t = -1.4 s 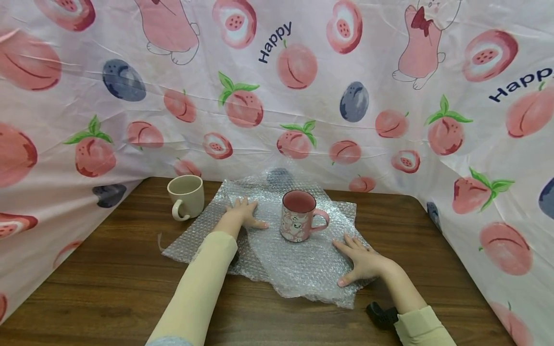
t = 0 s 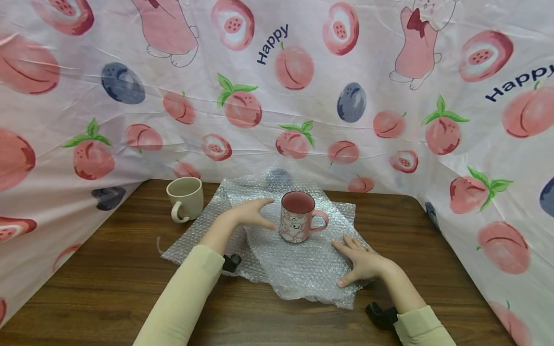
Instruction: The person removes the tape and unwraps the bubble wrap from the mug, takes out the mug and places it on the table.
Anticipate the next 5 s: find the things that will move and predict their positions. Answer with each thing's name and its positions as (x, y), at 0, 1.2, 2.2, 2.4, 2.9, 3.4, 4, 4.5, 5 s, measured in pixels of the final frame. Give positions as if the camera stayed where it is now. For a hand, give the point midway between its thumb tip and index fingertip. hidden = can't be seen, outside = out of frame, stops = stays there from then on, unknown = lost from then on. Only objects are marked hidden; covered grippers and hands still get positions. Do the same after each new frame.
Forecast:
left hand: (267, 212) (276, 210) (283, 210) (284, 210) (284, 211) (283, 211) (285, 212) (285, 211) (279, 206)

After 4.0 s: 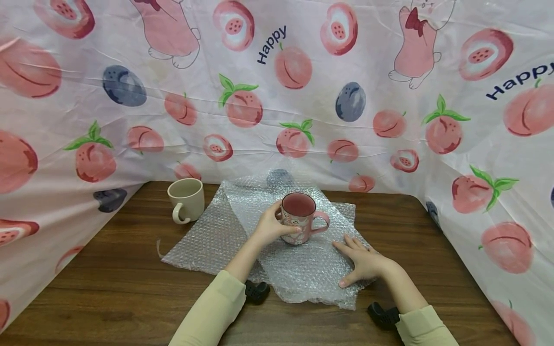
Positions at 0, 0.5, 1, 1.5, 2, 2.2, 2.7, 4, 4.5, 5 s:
pink patterned mug: (298, 218) (298, 219) (291, 214) (281, 207) (276, 202) (273, 200) (267, 196) (241, 186) (229, 183) (216, 180)
left hand: (286, 213) (286, 212) (280, 207) (271, 201) (266, 197) (265, 196) (258, 193) (232, 181) (220, 179) (207, 175)

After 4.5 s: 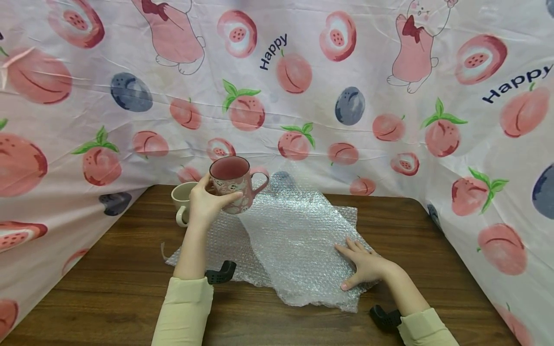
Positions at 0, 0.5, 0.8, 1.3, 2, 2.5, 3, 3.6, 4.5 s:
pink patterned mug: (232, 185) (220, 182) (210, 181) (191, 183) (171, 185) (158, 189) (144, 193) (130, 200) (131, 213)
left hand: (223, 181) (211, 177) (201, 177) (185, 178) (166, 178) (153, 180) (139, 184) (123, 193) (123, 205)

